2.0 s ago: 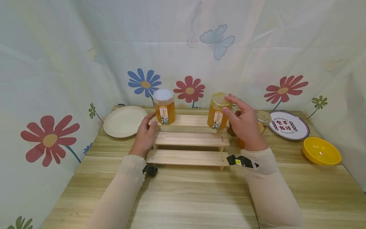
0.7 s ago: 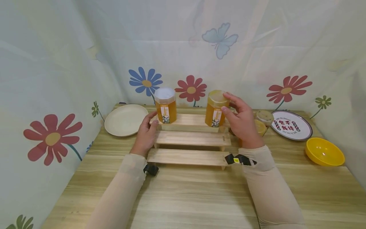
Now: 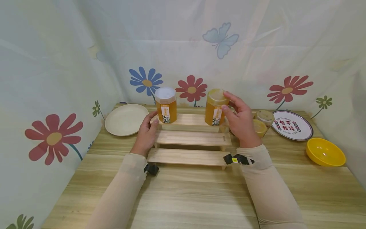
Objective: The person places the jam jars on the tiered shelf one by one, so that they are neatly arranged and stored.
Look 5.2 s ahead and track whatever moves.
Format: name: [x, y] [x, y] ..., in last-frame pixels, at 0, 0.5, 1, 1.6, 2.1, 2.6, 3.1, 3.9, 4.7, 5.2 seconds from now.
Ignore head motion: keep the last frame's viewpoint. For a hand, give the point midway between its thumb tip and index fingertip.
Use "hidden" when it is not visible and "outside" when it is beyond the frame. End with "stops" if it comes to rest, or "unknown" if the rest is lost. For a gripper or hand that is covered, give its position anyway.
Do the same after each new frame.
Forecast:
jar of orange jam: [258, 130] [258, 130] [258, 130] [254, 135] [254, 136] [254, 136] [252, 137] [234, 136] [231, 134] [223, 135]
right hand: [219, 99] [229, 100] [246, 115] [246, 123] [245, 127] [245, 129] [247, 129] [232, 128] [226, 127] [217, 127]

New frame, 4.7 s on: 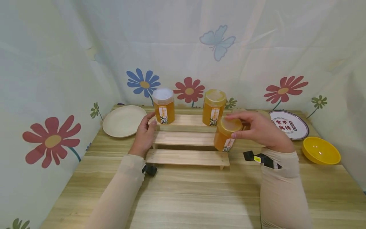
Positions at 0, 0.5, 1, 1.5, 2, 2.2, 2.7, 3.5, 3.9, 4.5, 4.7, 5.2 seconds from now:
jar of orange jam: [227, 134] [219, 134] [210, 136] [201, 135] [195, 133] [193, 132] [191, 131] stops
right hand: [223, 127] [214, 128] [204, 129] [195, 128] [190, 124] [189, 123] [189, 122] [189, 121] [190, 120] [232, 102] [236, 101] [234, 107]

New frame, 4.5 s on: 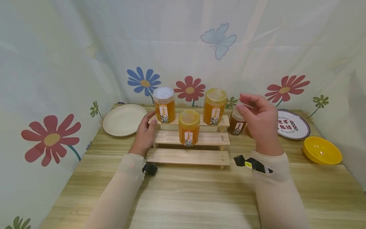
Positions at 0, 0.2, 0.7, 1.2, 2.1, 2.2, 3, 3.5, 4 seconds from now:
jar of dark brown jam: [237, 122] [237, 122] [237, 122] [238, 122] [237, 124] [237, 124] [237, 125] [243, 133] [241, 144]
right hand: [233, 101] [237, 100] [234, 106] [233, 107] [231, 115] [230, 116] [230, 116] [235, 122] [230, 135]

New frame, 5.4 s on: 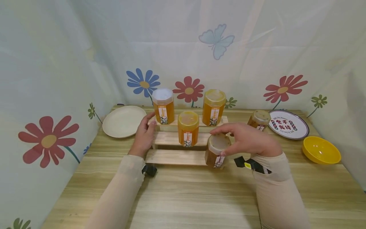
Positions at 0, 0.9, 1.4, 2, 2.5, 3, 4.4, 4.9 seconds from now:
jar of dark brown jam: [217, 151] [211, 150] [207, 151] [200, 153] [195, 154] [191, 156] [171, 153] [169, 152]
right hand: [211, 143] [208, 144] [203, 145] [196, 147] [190, 149] [185, 151] [166, 146] [166, 146]

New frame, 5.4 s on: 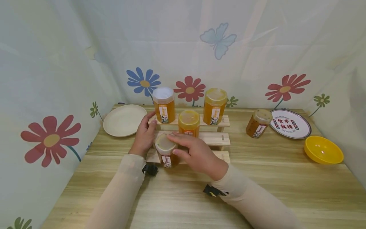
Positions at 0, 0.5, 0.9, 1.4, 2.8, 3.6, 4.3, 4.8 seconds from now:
right hand: [167, 143] [166, 141] [165, 140] [166, 141] [251, 104] [253, 112] [251, 114] [248, 117]

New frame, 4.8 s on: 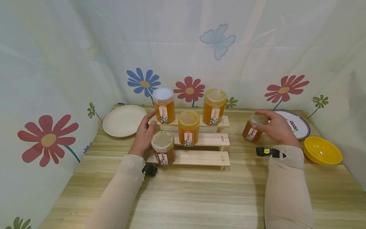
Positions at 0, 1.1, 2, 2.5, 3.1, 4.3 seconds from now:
amber jam jar with speckled lid: [254, 128] [245, 143] [231, 149] [225, 149] [224, 150] [219, 150]
right hand: [248, 118] [236, 133] [221, 142] [217, 143] [219, 142] [214, 144]

